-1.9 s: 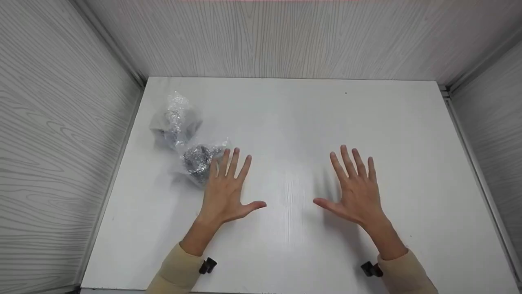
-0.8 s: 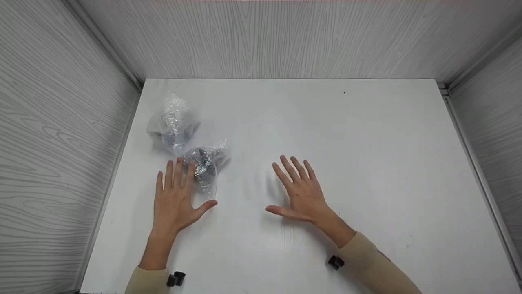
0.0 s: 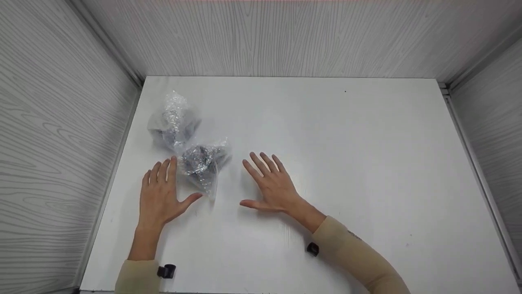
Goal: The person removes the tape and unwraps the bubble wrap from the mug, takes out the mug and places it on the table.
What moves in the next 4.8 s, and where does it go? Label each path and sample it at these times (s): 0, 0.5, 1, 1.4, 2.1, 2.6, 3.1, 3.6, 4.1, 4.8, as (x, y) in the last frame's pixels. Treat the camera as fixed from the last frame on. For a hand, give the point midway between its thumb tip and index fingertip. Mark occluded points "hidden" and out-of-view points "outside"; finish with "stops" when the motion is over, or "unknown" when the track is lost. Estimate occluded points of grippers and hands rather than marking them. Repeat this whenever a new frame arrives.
dark mug: (198, 162) (198, 162) (198, 162) (198, 161) (198, 161) (201, 162) (207, 161) (214, 161) (223, 161) (235, 161)
clear bubble wrap sheet: (203, 165) (203, 165) (203, 165) (202, 165) (203, 165) (205, 166) (211, 165) (218, 165) (227, 164) (238, 164)
left hand: (185, 172) (184, 168) (184, 167) (186, 165) (189, 163) (191, 164) (198, 164) (205, 163) (213, 162) (224, 162)
right hand: (239, 178) (225, 175) (211, 170) (209, 169) (210, 169) (214, 169) (219, 169) (226, 168) (234, 168) (245, 168)

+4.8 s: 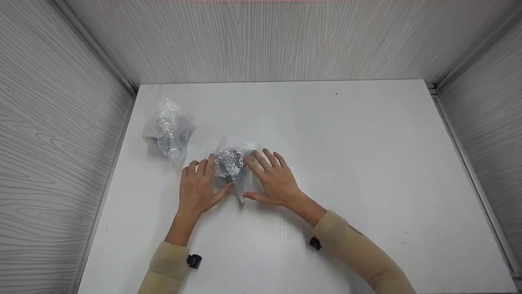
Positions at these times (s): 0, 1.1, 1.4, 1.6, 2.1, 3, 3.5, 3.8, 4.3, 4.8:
dark mug: (230, 165) (245, 163) (250, 163) (254, 162) (263, 163) (274, 166) stops
clear bubble wrap sheet: (233, 168) (248, 166) (253, 166) (257, 166) (266, 166) (277, 169) stops
left hand: (219, 166) (235, 164) (239, 164) (243, 164) (252, 165) (261, 169) stops
right hand: (241, 172) (256, 171) (261, 171) (264, 170) unknown

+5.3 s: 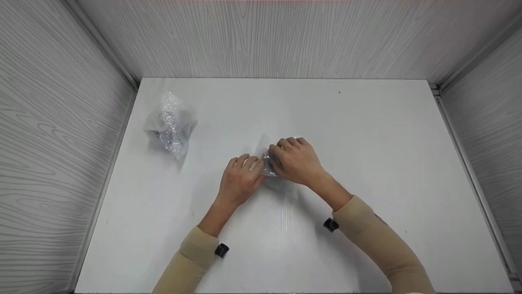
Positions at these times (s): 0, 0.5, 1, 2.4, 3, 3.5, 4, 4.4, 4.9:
right hand: (269, 150) (269, 148) (269, 147) (268, 144) (268, 141) (272, 142) (276, 144) (283, 146) (289, 149)

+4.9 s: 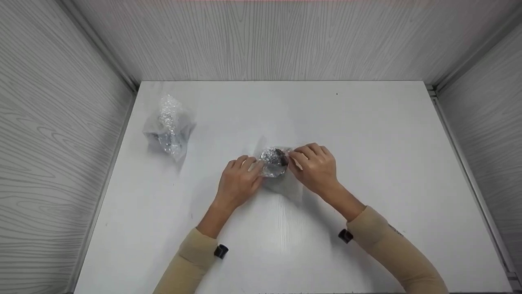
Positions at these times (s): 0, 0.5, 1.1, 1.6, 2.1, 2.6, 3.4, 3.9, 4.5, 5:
clear bubble wrap sheet: (280, 169) (282, 170) (284, 170) (286, 171) (288, 171) (290, 172) (293, 172) stops
right hand: (287, 150) (293, 153) (299, 158) (304, 162) (313, 162) (325, 166) (334, 169) (336, 171) (339, 174) (347, 165)

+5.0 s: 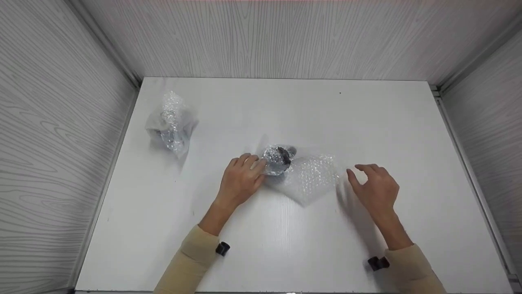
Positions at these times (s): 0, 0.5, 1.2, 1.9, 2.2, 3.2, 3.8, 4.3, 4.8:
clear bubble wrap sheet: (297, 171) (294, 172) (289, 171) (287, 171) (287, 171) (286, 170) (285, 169) (283, 169) (281, 168)
left hand: (261, 163) (262, 163) (262, 163) (261, 163) (261, 163) (261, 162) (258, 161) (253, 159) (243, 156)
right hand: (349, 165) (329, 156) (292, 158) (282, 162) stops

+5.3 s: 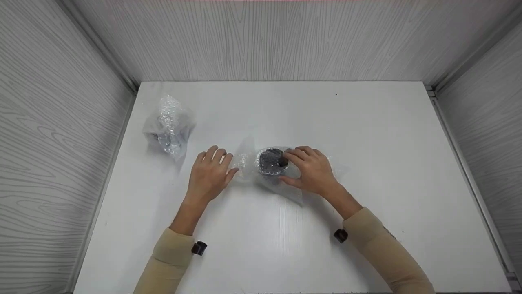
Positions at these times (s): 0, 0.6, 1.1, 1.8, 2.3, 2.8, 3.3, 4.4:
left hand: (230, 158) (218, 156) (213, 155) (210, 156) (214, 147) (230, 142) (246, 145) (260, 147)

